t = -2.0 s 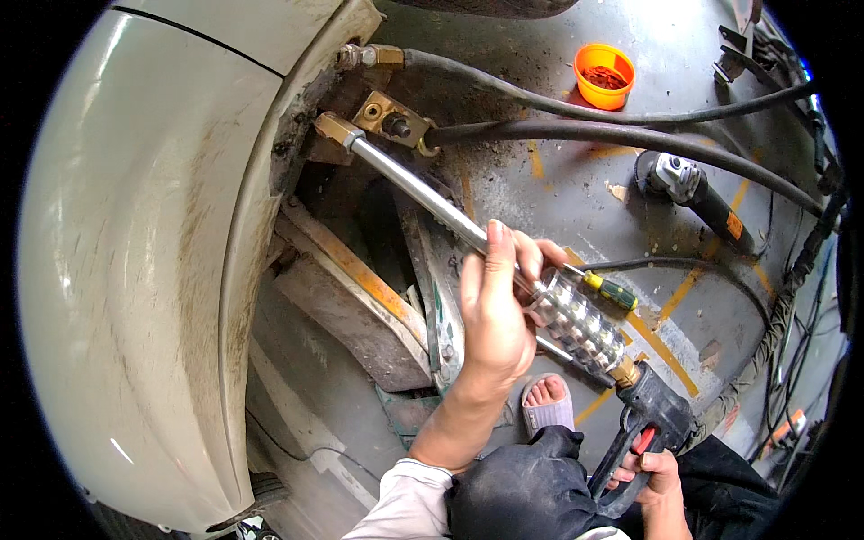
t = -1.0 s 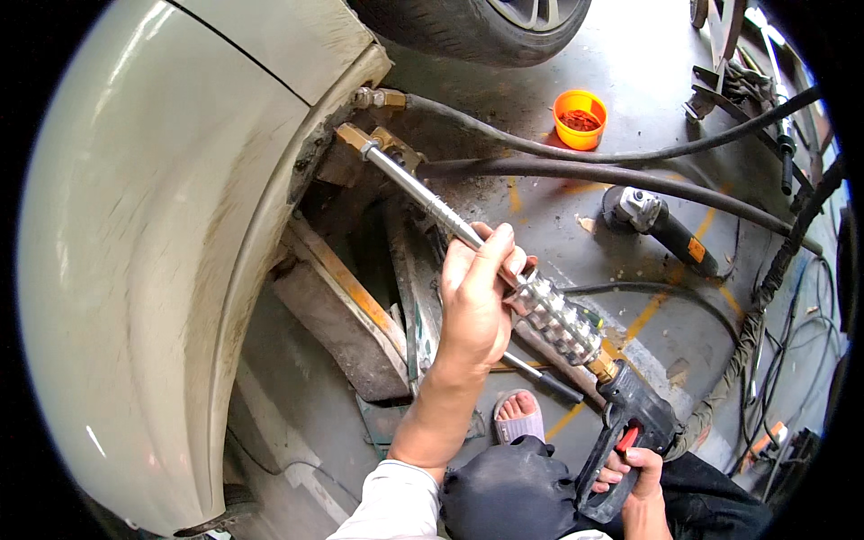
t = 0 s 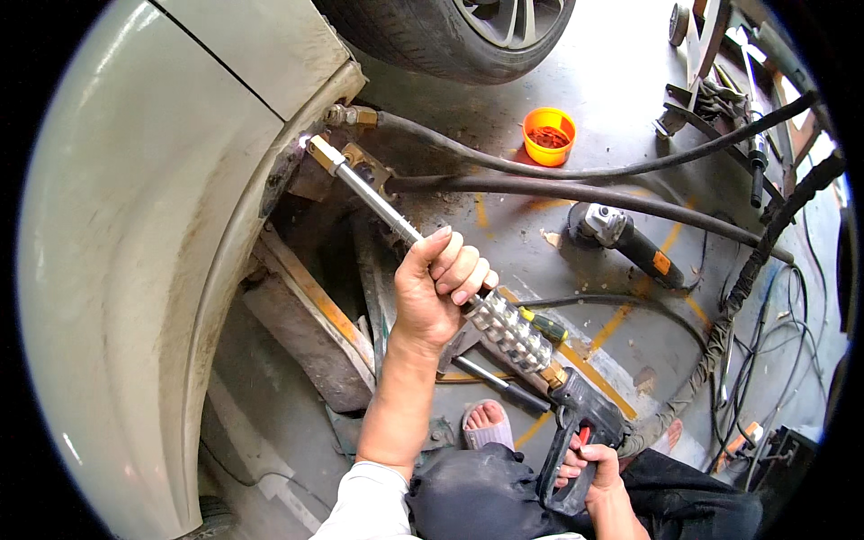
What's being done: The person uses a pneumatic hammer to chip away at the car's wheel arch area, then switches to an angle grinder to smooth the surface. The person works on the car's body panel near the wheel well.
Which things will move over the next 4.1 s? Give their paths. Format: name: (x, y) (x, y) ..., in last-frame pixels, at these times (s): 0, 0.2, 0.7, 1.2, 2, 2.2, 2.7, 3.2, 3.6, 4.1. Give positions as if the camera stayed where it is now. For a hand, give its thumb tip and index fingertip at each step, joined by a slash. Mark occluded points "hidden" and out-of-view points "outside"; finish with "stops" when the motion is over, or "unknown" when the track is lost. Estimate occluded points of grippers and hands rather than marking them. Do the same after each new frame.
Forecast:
slide-hammer dent puller gun with chrome shaft and black grip: (491, 316) (485, 312) (498, 312) (500, 320) (496, 314) (493, 316) (490, 315) (493, 334) (488, 321) (484, 320)
left hand: (439, 227)/(431, 273) (441, 233)/(434, 272) (472, 230)/(479, 258) (453, 248)/(479, 269) (469, 241)/(455, 260) (440, 227)/(428, 271) (365, 246)/(407, 262) (454, 269)/(442, 259) (445, 244)/(435, 252) (438, 244)/(429, 249)

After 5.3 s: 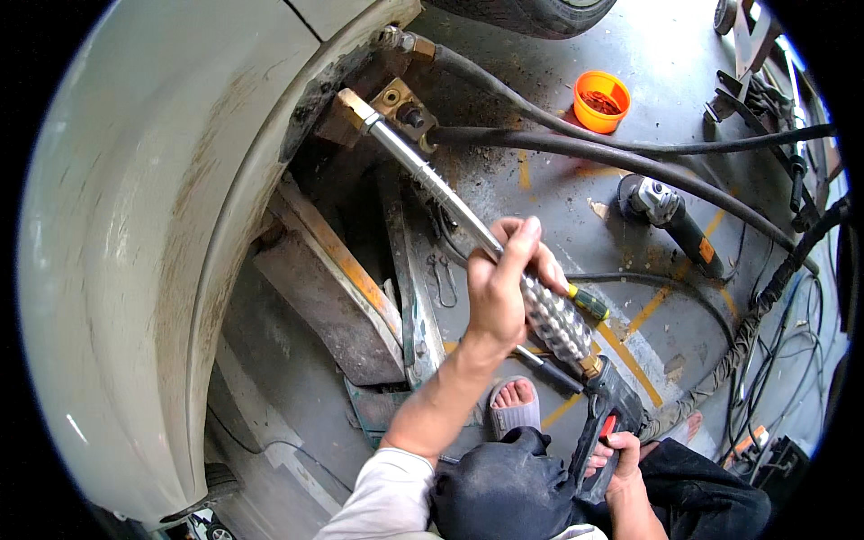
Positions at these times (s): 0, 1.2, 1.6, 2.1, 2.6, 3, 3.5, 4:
slide-hammer dent puller gun with chrome shaft and black grip: (543, 302) (547, 311) (553, 310) (558, 311) (547, 312) (546, 316) (548, 313) (581, 293)
left hand: (528, 227)/(535, 237) (517, 224)/(545, 246) (519, 223)/(548, 246) (523, 219)/(552, 242) (517, 217)/(551, 237) (526, 228)/(551, 241) (525, 226)/(549, 235) (553, 201)/(588, 206)
right hand: (617, 437)/(611, 454) (615, 435)/(604, 433) (620, 438)/(610, 436) (626, 444)/(616, 441) (625, 451)/(618, 446) (621, 452)/(610, 443) (626, 450)/(616, 439) (675, 446)/(667, 432)

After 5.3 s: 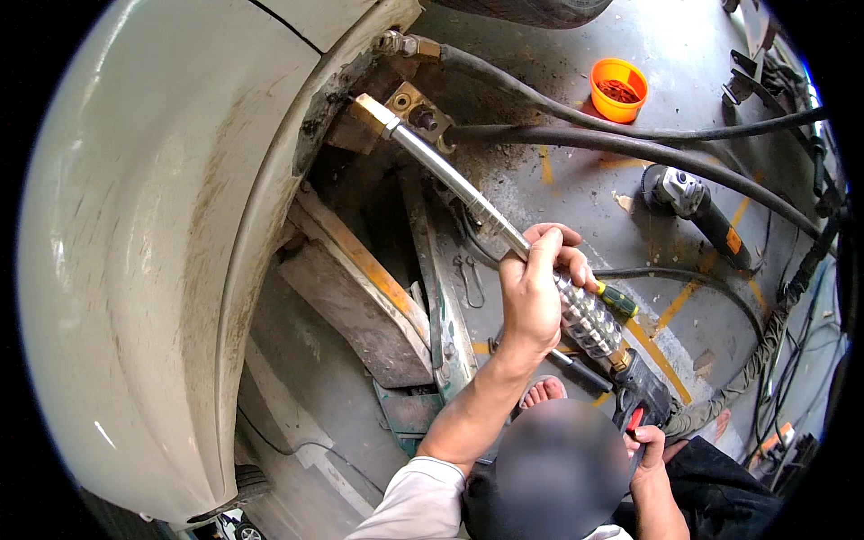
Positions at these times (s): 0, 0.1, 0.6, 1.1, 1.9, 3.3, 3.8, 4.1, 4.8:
slide-hammer dent puller gun with chrome shaft and black grip: (572, 305) (569, 306) (557, 314) (557, 315) (559, 313) (560, 312) (564, 310) (559, 303) (563, 308)
left hand: (551, 231)/(570, 238) (546, 232)/(565, 240) (532, 240)/(552, 247) (533, 240)/(549, 247) (539, 231)/(553, 236) (525, 227)/(560, 248) (526, 223)/(562, 248) (511, 208)/(546, 225) (545, 222)/(556, 223)
right hand: (641, 432)/(631, 441) (638, 432)/(631, 442) (625, 435)/(623, 450) (619, 440)/(607, 445) (628, 435)/(613, 435) (630, 433)/(624, 446) (633, 437)/(624, 435) (636, 437)/(630, 452) (634, 435)/(622, 440)

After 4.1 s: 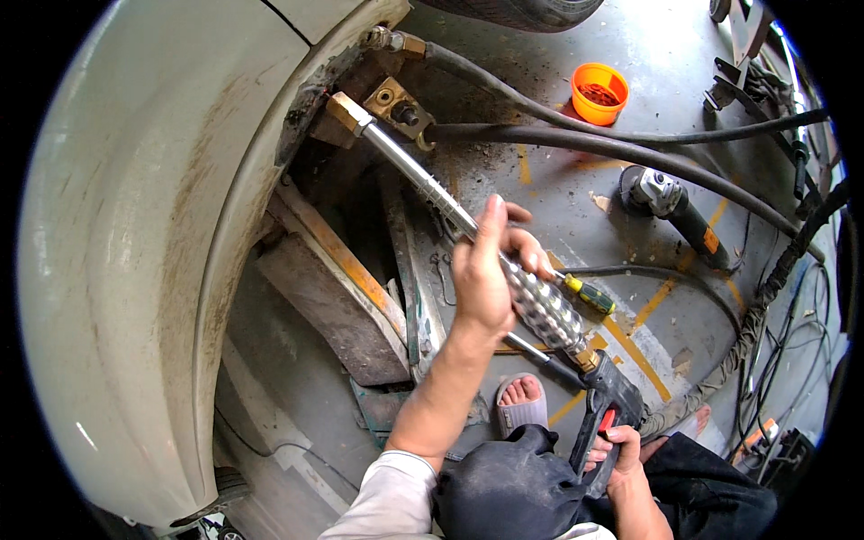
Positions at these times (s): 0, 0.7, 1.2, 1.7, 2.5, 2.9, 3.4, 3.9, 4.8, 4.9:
slide-hammer dent puller gun with chrome shaft and black grip: (535, 297) (539, 303) (542, 327) (545, 310) (544, 309) (540, 305) (566, 339) (552, 307) stops
left hand: (488, 202)/(522, 219) (521, 216)/(532, 217) (526, 255)/(531, 259) (510, 222)/(538, 245) (510, 220)/(538, 244) (509, 217)/(536, 235) (560, 270)/(569, 281) (521, 218)/(552, 244) (512, 214)/(544, 240) (511, 213)/(544, 240)
right hand: (615, 432)/(610, 446) (614, 430)/(602, 435) (609, 437)/(596, 435) (612, 431)/(599, 431) (613, 430)/(605, 435) (614, 431)/(605, 439) (613, 447)/(604, 449) (613, 423)/(611, 437) (612, 425)/(604, 425) (612, 424)/(604, 424)

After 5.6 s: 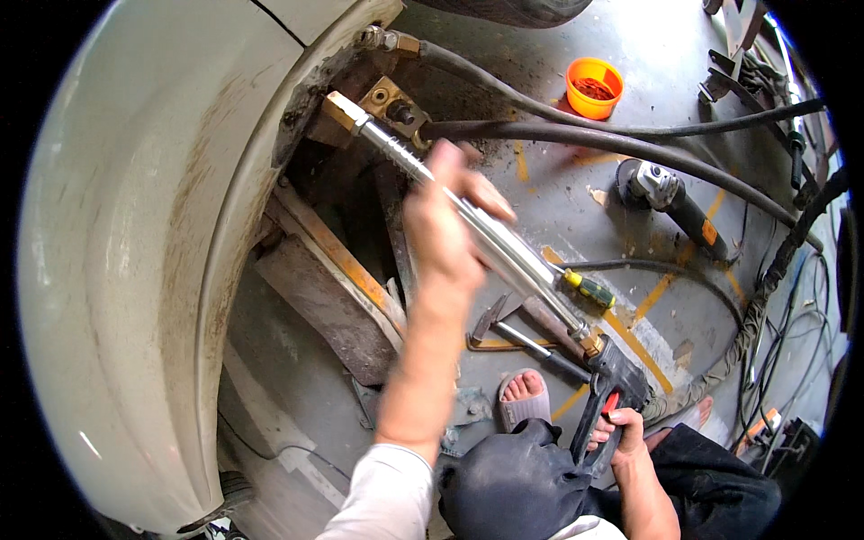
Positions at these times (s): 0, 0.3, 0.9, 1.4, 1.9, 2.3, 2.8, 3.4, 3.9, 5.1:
slide-hammer dent puller gun with chrome shaft and black grip: (527, 273) (549, 316) (546, 295) (550, 301) (552, 295) (552, 298) (562, 329) (565, 306) (565, 302) (550, 293)
left hand: (460, 155)/(482, 160) (522, 240)/(542, 251) (506, 206)/(538, 228) (511, 212)/(544, 235) (514, 210)/(544, 232) (511, 209)/(544, 227) (543, 256)/(557, 269) (526, 220)/(556, 242) (532, 224)/(556, 241) (512, 197)/(525, 202)
right hand: (616, 416)/(606, 420) (614, 426)/(605, 425) (616, 415)/(606, 414) (618, 418)/(606, 418) (618, 412)/(611, 421) (616, 410)/(611, 420) (614, 428)/(609, 438) (618, 412)/(610, 416) stops

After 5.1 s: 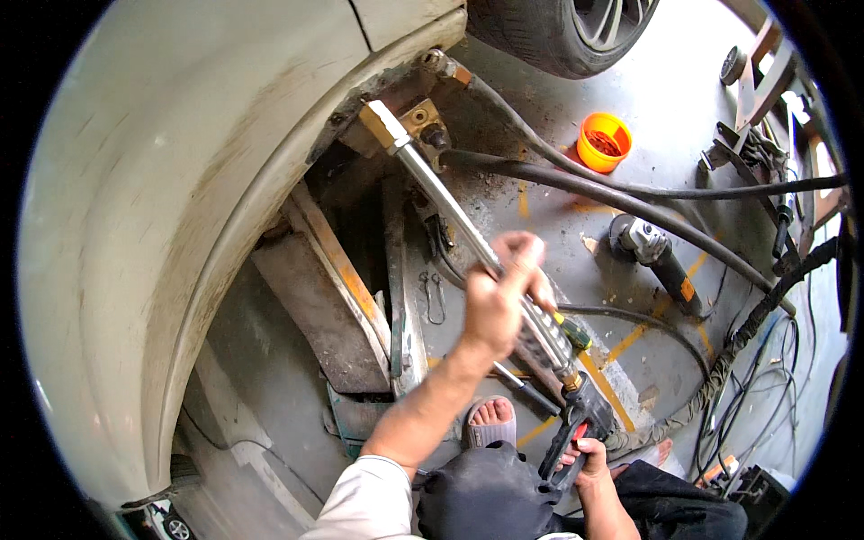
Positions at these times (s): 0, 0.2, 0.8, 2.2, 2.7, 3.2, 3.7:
slide-hammer dent puller gun with chrome shaft and black grip: (540, 327) (536, 313) (551, 341) (557, 340) stops
left hand: (529, 236)/(538, 242) (500, 216)/(521, 223) (537, 258)/(560, 282) stops
right hand: (583, 443)/(575, 443) (584, 444)/(577, 444) (584, 448)/(577, 446) (589, 453)/(582, 456) (589, 454)/(583, 457) (590, 454)/(584, 458) (598, 459)/(589, 454)

